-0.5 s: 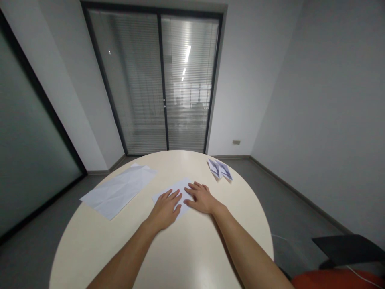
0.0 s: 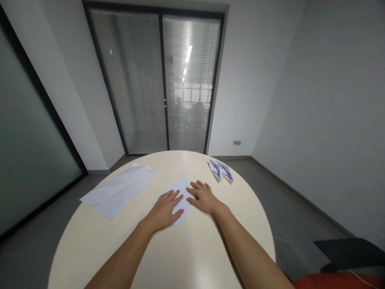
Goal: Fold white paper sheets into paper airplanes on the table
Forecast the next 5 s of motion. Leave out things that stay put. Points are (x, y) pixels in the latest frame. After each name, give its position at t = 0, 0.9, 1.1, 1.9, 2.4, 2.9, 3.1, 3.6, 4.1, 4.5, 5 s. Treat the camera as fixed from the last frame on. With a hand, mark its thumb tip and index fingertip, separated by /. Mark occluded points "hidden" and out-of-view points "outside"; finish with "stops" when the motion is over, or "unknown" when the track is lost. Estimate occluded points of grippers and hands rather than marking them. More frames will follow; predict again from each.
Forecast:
left hand: (182, 211)/(184, 197) (183, 219)/(184, 199) (185, 221)/(183, 198) (184, 221)/(185, 200) (184, 215)/(182, 197) (181, 224)/(182, 204) (180, 213)/(181, 204) (175, 197)/(174, 201) (172, 196)/(172, 193) (173, 199)/(176, 196) (175, 200)/(176, 195)
right hand: (187, 201)/(186, 189) (189, 200)/(184, 193) (189, 199)/(184, 193) (190, 198)/(185, 197) (189, 210)/(185, 204) (187, 211)/(185, 207) (187, 209)/(186, 207) (189, 200)/(188, 203) (189, 202)/(185, 197) (188, 204)/(184, 201) (189, 207)/(184, 205)

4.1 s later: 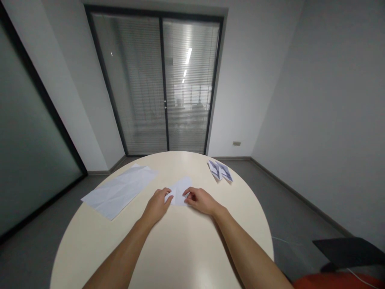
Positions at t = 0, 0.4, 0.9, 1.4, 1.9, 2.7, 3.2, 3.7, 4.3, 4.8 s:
partly folded white paper sheet: (179, 192) (179, 192) (179, 192) (179, 195) (178, 195) (180, 196) stops
left hand: (171, 196)/(171, 193) (172, 198)/(175, 196) (174, 199)/(175, 195) (180, 204)/(177, 196) (172, 198)/(169, 191) (178, 204)/(178, 195) (179, 204)/(178, 196) (176, 203)/(181, 199) (177, 200)/(178, 198) (182, 206)/(180, 197)
right hand: (187, 201)/(184, 197) (187, 203)/(182, 200) (187, 206)/(182, 204) (185, 210)/(181, 195) (185, 210)/(183, 193) (182, 208)/(184, 191) (186, 200)/(185, 198) (187, 201)/(184, 189) (190, 197)/(186, 197) (190, 205)/(185, 196)

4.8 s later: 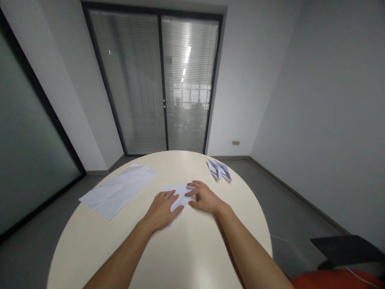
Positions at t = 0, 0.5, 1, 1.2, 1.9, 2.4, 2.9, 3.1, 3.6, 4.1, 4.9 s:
left hand: (182, 206)/(180, 196) (181, 209)/(182, 198) (180, 207)/(182, 197) (180, 206)/(182, 198) (174, 196)/(175, 200) (171, 195)/(173, 196) (169, 197)/(173, 194) (168, 197)/(176, 194) (179, 205)/(184, 201) stops
right hand: (190, 204)/(185, 196) (188, 209)/(185, 197) (188, 205)/(186, 197) (188, 206)/(185, 199) (187, 195)/(189, 200) (191, 192)/(188, 193) (194, 192)/(188, 184) (195, 192)/(189, 182) (198, 189)/(194, 181) (185, 195)/(179, 189) (186, 200)/(183, 188)

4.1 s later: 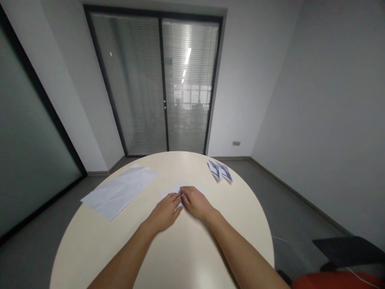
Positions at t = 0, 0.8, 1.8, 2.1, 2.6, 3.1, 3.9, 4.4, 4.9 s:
left hand: (182, 207)/(185, 198) (180, 206)/(176, 193) (172, 200)/(170, 188) (185, 207)/(186, 197) (180, 203)/(179, 194) (178, 205)/(179, 195) (183, 207)/(181, 199) (180, 208)/(183, 202) (176, 204)/(180, 202)
right hand: (185, 196)/(180, 190) (186, 201)/(184, 189) (187, 198)/(192, 186) (188, 197)/(191, 188) (189, 199)/(191, 205) unknown

